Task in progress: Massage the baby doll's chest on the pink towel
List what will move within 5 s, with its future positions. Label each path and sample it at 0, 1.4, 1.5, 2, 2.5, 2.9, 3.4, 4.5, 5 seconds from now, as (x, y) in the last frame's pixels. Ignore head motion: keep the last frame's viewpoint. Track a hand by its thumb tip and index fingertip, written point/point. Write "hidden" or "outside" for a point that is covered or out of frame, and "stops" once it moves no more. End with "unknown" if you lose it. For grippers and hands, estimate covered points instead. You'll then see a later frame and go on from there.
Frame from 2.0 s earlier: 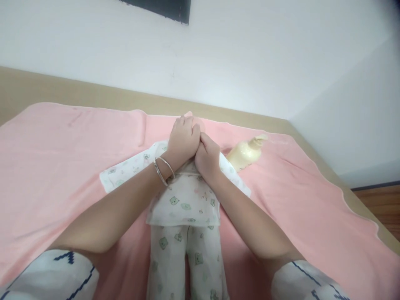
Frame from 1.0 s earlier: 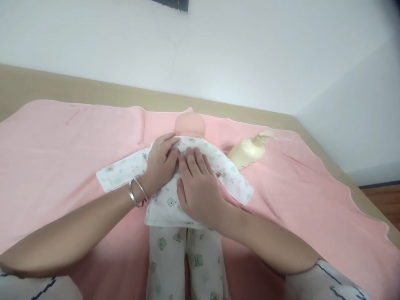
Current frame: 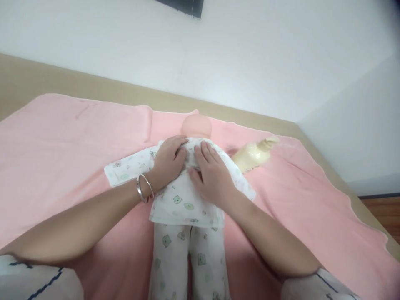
left hand: (182, 149)/(189, 142) (190, 158)/(195, 144) (189, 157)/(193, 142) (192, 160)/(193, 147) (190, 151)/(192, 146) (193, 158)/(189, 144) (187, 148)/(188, 145) (193, 154)/(190, 140) (192, 154)/(190, 140)
right hand: (190, 168)/(196, 148) (197, 159)/(203, 140) (197, 160)/(201, 140) (198, 160)/(202, 141) (196, 166)/(199, 151) (200, 150)/(206, 138) (195, 167)/(202, 148) (205, 148)/(204, 142) (205, 148)/(203, 149)

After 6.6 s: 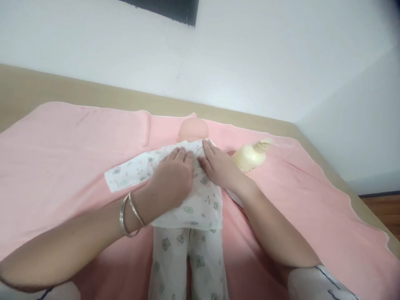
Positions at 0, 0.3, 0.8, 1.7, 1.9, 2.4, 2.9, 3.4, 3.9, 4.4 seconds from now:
left hand: (189, 168)/(190, 153) (181, 154)/(187, 144) (188, 160)/(186, 149) (184, 152)/(184, 155) (185, 161)/(185, 164) (184, 156)/(185, 154) (185, 156)/(184, 145) (186, 157)/(184, 146) (187, 162)/(187, 152) (189, 163)/(189, 151)
right hand: (199, 157)/(203, 142) (200, 162)/(202, 150) (198, 159)/(198, 155) (196, 168)/(197, 156) (195, 162)/(199, 148) (193, 168)/(198, 151) (194, 162)/(200, 145) (194, 162)/(200, 145) (193, 169)/(198, 151) (195, 162)/(201, 145)

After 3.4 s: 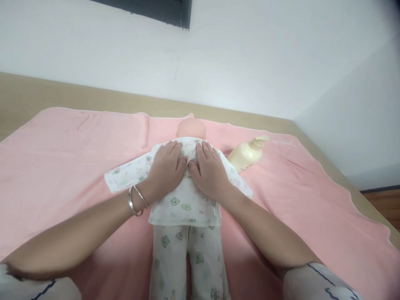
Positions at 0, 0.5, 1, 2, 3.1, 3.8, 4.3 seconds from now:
left hand: (184, 157)/(181, 146) (184, 162)/(185, 152) (186, 163)/(187, 151) (187, 162)/(186, 151) (187, 166)/(188, 153) (186, 156)/(184, 146) (188, 161)/(187, 148)
right hand: (192, 162)/(197, 145) (191, 168)/(195, 151) (193, 162)/(198, 145) (193, 160)/(198, 144) (191, 163)/(194, 144) (190, 167)/(195, 150) (194, 160)/(200, 152)

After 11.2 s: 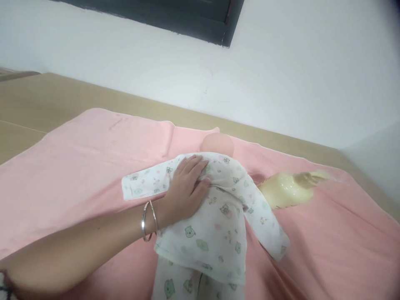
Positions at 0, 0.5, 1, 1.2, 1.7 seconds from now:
left hand: (206, 177)/(209, 163) (208, 177)/(210, 162) (216, 172)/(216, 158) (271, 154)/(278, 158) (286, 142)/(300, 160)

